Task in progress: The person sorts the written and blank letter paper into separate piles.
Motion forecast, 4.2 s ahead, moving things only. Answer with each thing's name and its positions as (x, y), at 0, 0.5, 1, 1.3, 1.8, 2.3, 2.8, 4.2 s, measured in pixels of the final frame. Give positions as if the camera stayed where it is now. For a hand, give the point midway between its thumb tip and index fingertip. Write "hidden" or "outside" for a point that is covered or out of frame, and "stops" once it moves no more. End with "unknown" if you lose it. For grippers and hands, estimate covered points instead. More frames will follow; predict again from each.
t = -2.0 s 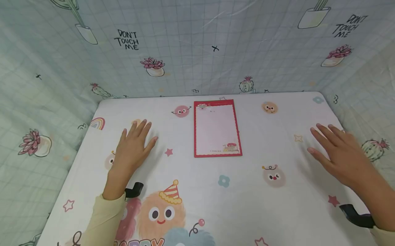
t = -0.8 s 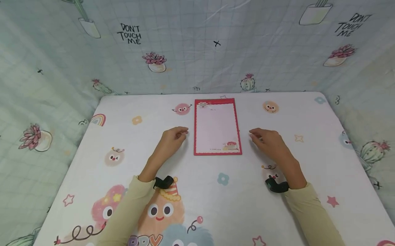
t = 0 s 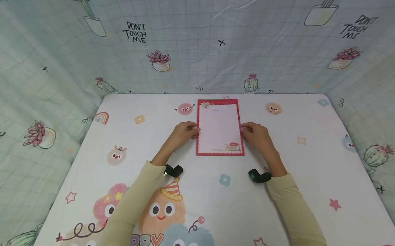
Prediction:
red-bordered pink letter paper: (220, 127) (220, 127) (222, 127) (223, 126) (223, 125) (227, 126) (237, 127) (255, 128)
left hand: (196, 128) (198, 127) (200, 126) (199, 123) (200, 122) (205, 125) (215, 127) (232, 127)
right hand: (242, 128) (240, 126) (241, 125) (243, 124) (243, 125) (247, 128) (257, 127) (277, 130)

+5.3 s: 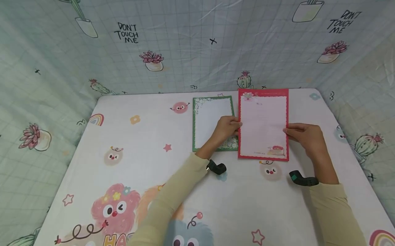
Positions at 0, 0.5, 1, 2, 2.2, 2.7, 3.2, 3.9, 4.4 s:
red-bordered pink letter paper: (264, 124) (269, 123) (273, 124) stops
left hand: (241, 123) (247, 123) (252, 124) (250, 125) (248, 124) (232, 121) (210, 120) (190, 123) (193, 125)
right hand: (285, 128) (290, 126) (295, 126) (294, 129) (295, 129) (284, 121) (266, 120) (247, 125) (237, 126)

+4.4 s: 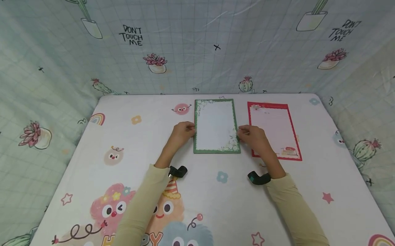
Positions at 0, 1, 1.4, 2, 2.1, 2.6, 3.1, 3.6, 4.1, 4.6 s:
green-bordered white letter paper: (216, 126) (217, 124) (216, 124) (214, 123) (214, 123) (207, 121) (200, 121) (192, 121) (187, 122) (181, 122)
left hand: (194, 128) (196, 125) (195, 126) (193, 126) (192, 126) (186, 124) (179, 125) (171, 126) (165, 126) (159, 125)
right hand: (237, 131) (237, 128) (237, 128) (235, 129) (234, 129) (228, 128) (220, 127) (212, 126) (207, 127) (201, 127)

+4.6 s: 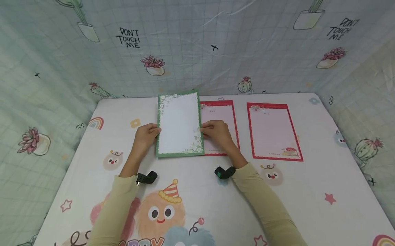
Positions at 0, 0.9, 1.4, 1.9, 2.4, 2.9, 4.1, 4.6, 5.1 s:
green-bordered white letter paper: (180, 124) (171, 128) (168, 128) stops
left hand: (158, 128) (149, 129) (147, 128) (145, 127) (142, 129) (150, 127) (184, 131) (189, 130) (192, 131)
right hand: (199, 129) (189, 130) (185, 130) (184, 132) (184, 132) (194, 131) (235, 127) (237, 129) (237, 130)

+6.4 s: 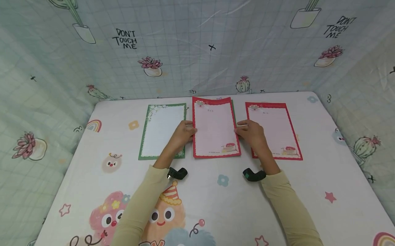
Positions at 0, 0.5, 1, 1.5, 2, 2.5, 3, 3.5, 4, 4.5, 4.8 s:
red-bordered pink letter paper: (215, 128) (215, 127) (213, 125) (214, 123) (214, 122) (219, 120) (227, 122) (235, 122) (243, 122) (250, 124) (255, 125)
left hand: (194, 126) (196, 128) (195, 129) (193, 127) (193, 126) (197, 125) (205, 125) (214, 125) (220, 126) (227, 127) (231, 127)
right hand: (236, 127) (235, 128) (234, 128) (235, 127) (235, 126) (240, 125) (248, 126) (258, 126) (267, 124) (274, 125) (279, 126)

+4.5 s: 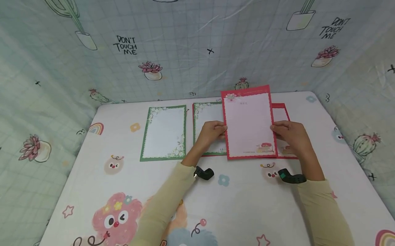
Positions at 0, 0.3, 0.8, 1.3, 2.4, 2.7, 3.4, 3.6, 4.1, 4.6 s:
red-bordered pink letter paper: (249, 124) (253, 125) (259, 124) (261, 124) (268, 126) (268, 130) (271, 128) stops
left hand: (226, 127) (230, 127) (235, 128) (238, 128) (244, 129) (245, 131) (248, 132) (250, 133) stops
right hand: (272, 124) (277, 125) (281, 126) (285, 125) (291, 129) (290, 133) (294, 131) stops

